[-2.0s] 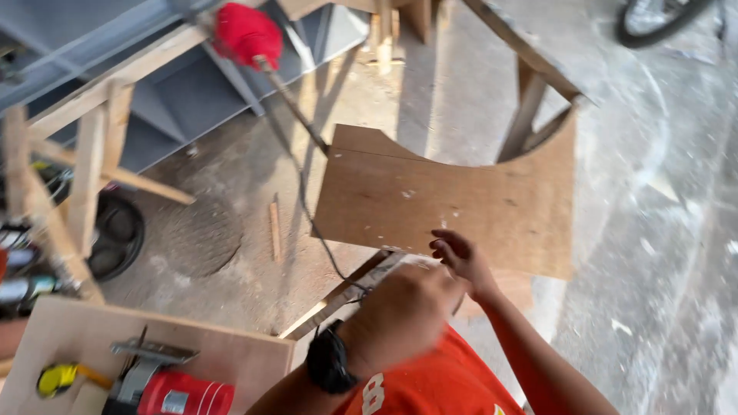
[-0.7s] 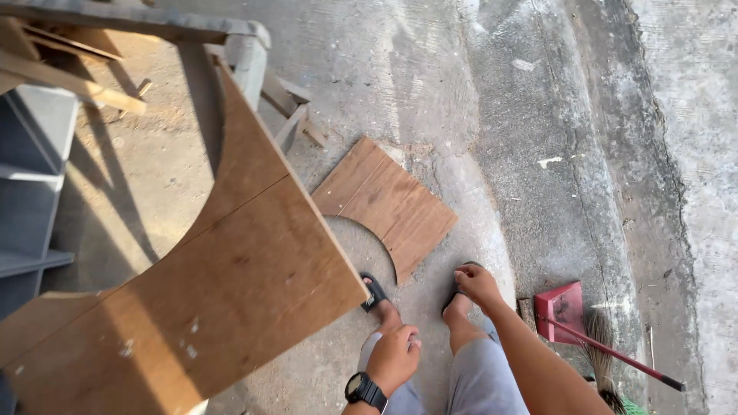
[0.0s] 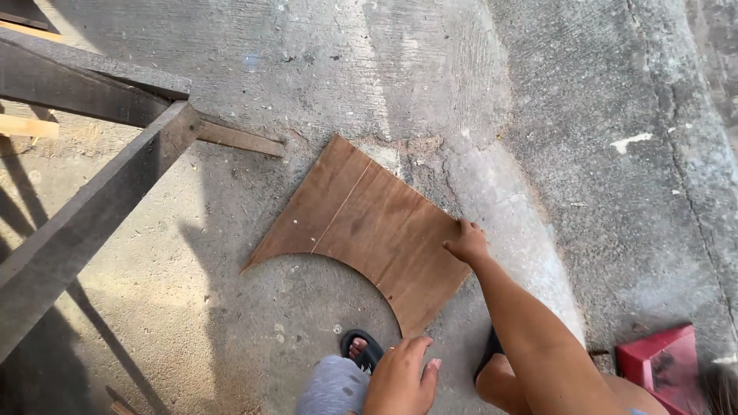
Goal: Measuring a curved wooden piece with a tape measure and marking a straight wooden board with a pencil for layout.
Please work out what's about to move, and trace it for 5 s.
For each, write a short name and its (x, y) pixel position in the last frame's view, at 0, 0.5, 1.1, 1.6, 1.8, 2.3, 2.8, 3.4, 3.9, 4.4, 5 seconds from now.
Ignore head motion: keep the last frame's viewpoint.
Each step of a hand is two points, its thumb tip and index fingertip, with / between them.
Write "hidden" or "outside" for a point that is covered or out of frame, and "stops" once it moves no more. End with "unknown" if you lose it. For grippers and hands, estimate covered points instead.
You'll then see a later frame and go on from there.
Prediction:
plywood piece with curved cutout: (371, 225) (364, 230) (361, 261) (676, 13) hidden hidden hidden outside hidden outside hidden
left hand: (437, 362)/(430, 342) (443, 369)/(435, 349) (460, 411)/(457, 393) outside unknown
right hand: (443, 242)/(460, 218) (423, 257)/(444, 235) (421, 272)/(428, 272) outside unknown

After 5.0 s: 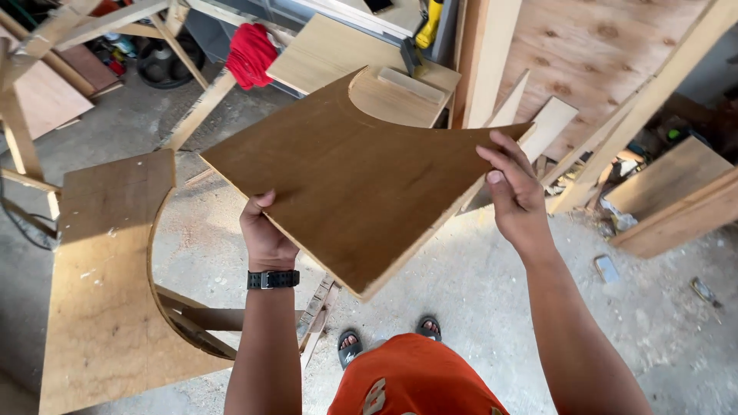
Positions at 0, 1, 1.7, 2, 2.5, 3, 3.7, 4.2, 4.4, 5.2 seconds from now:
plywood piece with curved cutout: (352, 184) (330, 229) (308, 246) (278, 283) (270, 311) (253, 308) stops
left hand: (274, 193)/(279, 166) (360, 303)/(360, 277) (314, 344)/(316, 322) (282, 356)/(283, 343) (273, 370)/(289, 370) (318, 339)/(321, 329) (387, 223)/(385, 222) (355, 268)/(351, 264) (317, 334)/(316, 327) outside
right hand: (494, 170)/(477, 148) (438, 228)/(438, 241) (413, 250)/(418, 263) (367, 243)/(370, 258) (342, 247)/(352, 259) (359, 254)/(356, 252) (417, 189)/(410, 189) (352, 228)/(346, 232) (303, 290)/(299, 291) outside

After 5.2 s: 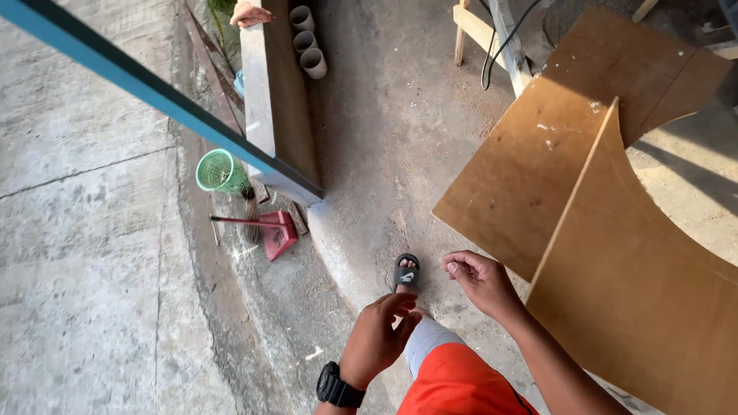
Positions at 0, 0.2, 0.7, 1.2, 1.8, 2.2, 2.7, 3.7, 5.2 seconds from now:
yellow and black tape measure: hidden hidden outside outside outside outside outside (396, 149) outside
yellow-orange pencil: hidden hidden outside outside outside outside outside (389, 155) outside
left hand: (419, 314)/(418, 300) (386, 232)/(391, 222) (366, 85)/(370, 88) outside outside outside outside (369, 134)/(381, 145) outside
right hand: (451, 265)/(443, 262) (431, 187)/(426, 185) (432, 9)/(429, 13) outside outside outside outside (390, 140)/(413, 164) outside

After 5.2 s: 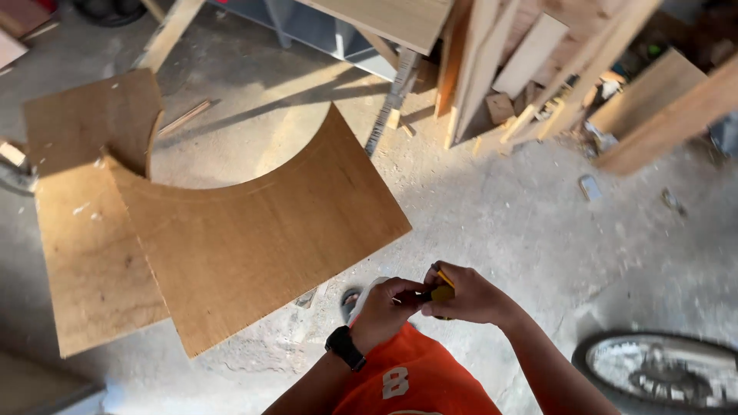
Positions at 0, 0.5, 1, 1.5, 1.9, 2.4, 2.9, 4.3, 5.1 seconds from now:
yellow and black tape measure: (438, 295) (423, 197) (316, 144) (256, 171) (257, 172) (258, 164) stops
yellow-orange pencil: (444, 277) (414, 181) (303, 131) (243, 171) (236, 172) (238, 156) (240, 159) (247, 155) (247, 157)
left hand: (424, 300)/(430, 290) (368, 250)/(370, 248) (322, 264)/(316, 266) (316, 286)/(311, 290) (319, 286)/(314, 291) (318, 286)/(315, 292) (319, 287)/(317, 291) stops
right hand: (427, 310)/(429, 295) (417, 198)/(434, 195) (317, 149)/(322, 147) (261, 172)/(265, 157) (256, 173)/(260, 158) (258, 161)/(264, 157) (255, 165)/(260, 172) stops

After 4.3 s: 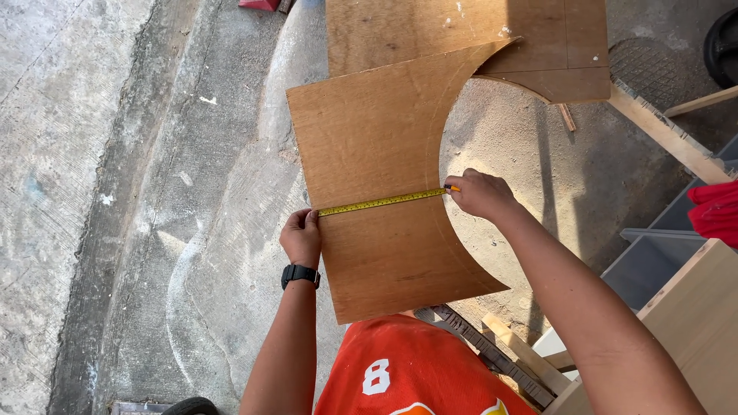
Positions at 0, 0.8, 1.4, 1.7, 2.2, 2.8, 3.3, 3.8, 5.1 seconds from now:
yellow and black tape measure: (452, 189) (452, 188) (452, 188) (453, 188) (453, 188) (454, 189) (461, 251) (477, 294) (508, 287)
yellow-orange pencil: (453, 188) (455, 186) (456, 185) (456, 186) (456, 186) (457, 185) (466, 248) (481, 290) (509, 273)
left hand: (313, 212)/(312, 211) (313, 217)/(314, 214) (316, 213)/(314, 214) (315, 213)/(314, 214) (316, 213)/(315, 214) (317, 213)/(316, 214) (321, 276)/(319, 277) (337, 312)/(338, 312) (399, 298)/(402, 289)
right hand: (453, 189)/(446, 190) (453, 190)/(448, 190) (455, 190)/(451, 191) (455, 191)/(450, 191) (454, 191)/(449, 190) (454, 190)/(451, 190) (463, 254)/(456, 249) (474, 295)/(470, 289) (505, 290)/(510, 289)

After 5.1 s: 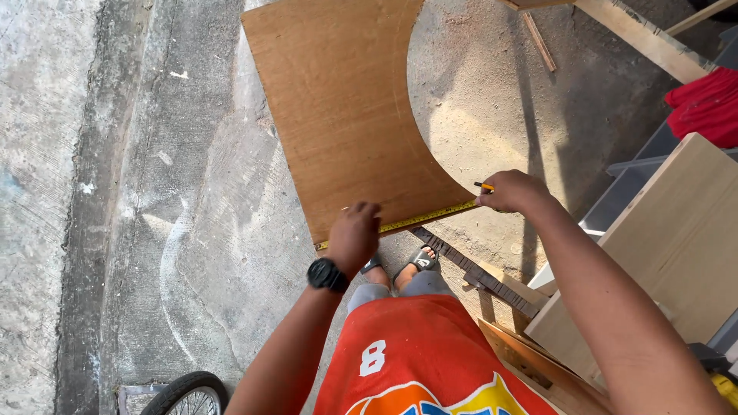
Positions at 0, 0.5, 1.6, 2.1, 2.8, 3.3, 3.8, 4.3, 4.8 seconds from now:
yellow and black tape measure: (484, 198) (490, 199) (503, 200) (506, 198) (504, 198) stops
yellow-orange pencil: (485, 187) (494, 186) (510, 261) (524, 208) (522, 212) (522, 225) (485, 253) (459, 239) (460, 236)
left hand: (375, 222)/(378, 213) (458, 212)/(478, 209) (455, 215)/(477, 207) (456, 216)/(480, 207) (456, 216)/(479, 206) (456, 217)/(479, 207) (457, 218)/(479, 209) (456, 217)/(478, 209) (462, 210)/(477, 208)
right hand: (482, 203)/(488, 205) (490, 199)/(495, 203) (501, 231)/(492, 227) (498, 198)/(525, 184) (495, 200)/(522, 185) (513, 206)/(530, 203) (485, 235)/(484, 229) (466, 245)/(462, 217) (466, 242)/(462, 214)

